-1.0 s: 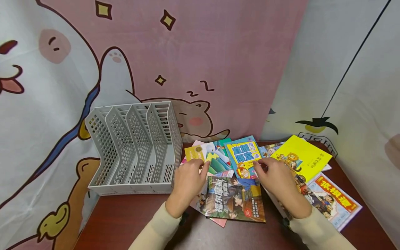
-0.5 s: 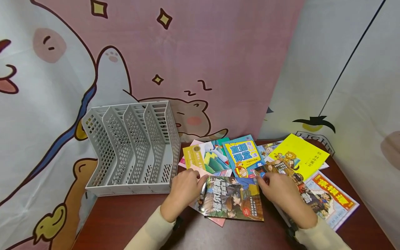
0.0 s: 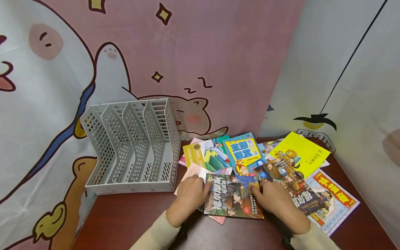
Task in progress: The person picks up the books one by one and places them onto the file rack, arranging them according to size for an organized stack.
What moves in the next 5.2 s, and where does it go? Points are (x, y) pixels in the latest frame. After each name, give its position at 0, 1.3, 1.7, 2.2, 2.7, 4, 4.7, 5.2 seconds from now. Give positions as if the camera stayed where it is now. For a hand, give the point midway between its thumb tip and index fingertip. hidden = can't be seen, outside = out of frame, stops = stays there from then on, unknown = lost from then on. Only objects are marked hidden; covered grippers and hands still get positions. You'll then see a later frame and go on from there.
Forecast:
green detective book with two boys on the cover: (233, 196) (231, 176) (230, 177) (228, 178) (227, 177) (221, 160) (209, 162) (182, 157)
left hand: (208, 189) (213, 159) (212, 159) (217, 152) (219, 147) (220, 142) (208, 146) (178, 140)
right hand: (259, 194) (253, 156) (251, 161) (243, 169) (238, 166) (238, 158) (229, 176) (219, 180)

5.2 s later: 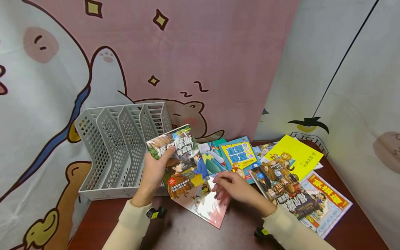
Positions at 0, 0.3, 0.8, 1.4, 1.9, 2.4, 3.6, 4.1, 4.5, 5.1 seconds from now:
green detective book with two boys on the cover: (179, 160) (160, 157) (146, 153) (138, 149) (133, 140) (146, 132) (157, 134) (161, 145) stops
left hand: (174, 144) (153, 141) (138, 138) (130, 135) (125, 129) (145, 129) (160, 139) (168, 143) (171, 137) (170, 135)
right hand: (216, 183) (203, 186) (176, 176) (167, 174) (168, 175) stops

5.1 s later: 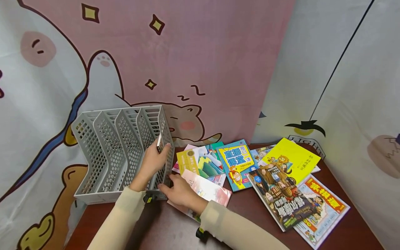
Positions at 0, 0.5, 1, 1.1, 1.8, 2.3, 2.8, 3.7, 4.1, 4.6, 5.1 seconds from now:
pink Journey to the West book: (201, 194) (201, 194) (201, 194) (201, 194) (201, 194) (201, 194) (201, 194) (201, 200) (202, 198) (207, 185) (215, 176)
left hand: (167, 139) (164, 137) (168, 137) (169, 139) (187, 156) (191, 166) (192, 172) (188, 178) (186, 178) (189, 166) (194, 158)
right hand: (165, 180) (166, 180) (174, 179) (178, 177) (215, 171) (228, 181) (232, 191) (231, 201) (229, 196) (235, 179) (241, 161)

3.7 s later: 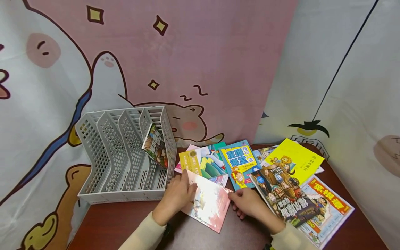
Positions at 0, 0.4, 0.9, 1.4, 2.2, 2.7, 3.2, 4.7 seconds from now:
pink Journey to the West book: (204, 200) (205, 198) (210, 185) (218, 176) (216, 177) (215, 187) (215, 188) (207, 169)
left hand: (191, 178) (188, 178) (191, 166) (196, 158) (196, 159) (203, 159) (204, 158) (203, 149)
right hand: (233, 202) (232, 196) (238, 179) (244, 161) (242, 158) (232, 174) (225, 174) (224, 165)

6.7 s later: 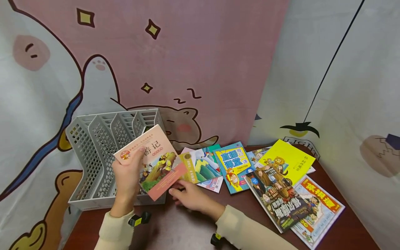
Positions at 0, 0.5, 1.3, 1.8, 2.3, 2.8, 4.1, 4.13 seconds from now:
pink Journey to the West book: (152, 162) (146, 162) (130, 165) (112, 161) (101, 158) (112, 145) (130, 143) (130, 144)
left hand: (144, 146) (138, 146) (119, 149) (102, 144) (91, 140) (106, 133) (135, 137) (136, 137)
right hand: (171, 188) (164, 188) stops

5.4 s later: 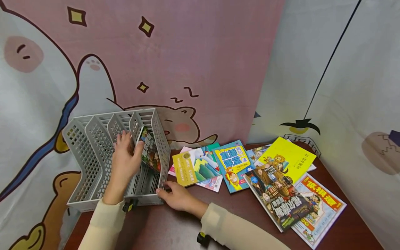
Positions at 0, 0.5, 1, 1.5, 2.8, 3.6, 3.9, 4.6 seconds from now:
dark brown illustrated detective book: (277, 196) (277, 196) (277, 196) (277, 196) (277, 196) (278, 195) (275, 196) (235, 170)
left hand: (137, 136) (159, 149) (186, 167) (204, 177) (260, 195) (261, 197) (260, 196) (226, 162)
right hand: (161, 189) (167, 193) (185, 189) (211, 182) (291, 172) (289, 179) (287, 181) (250, 158)

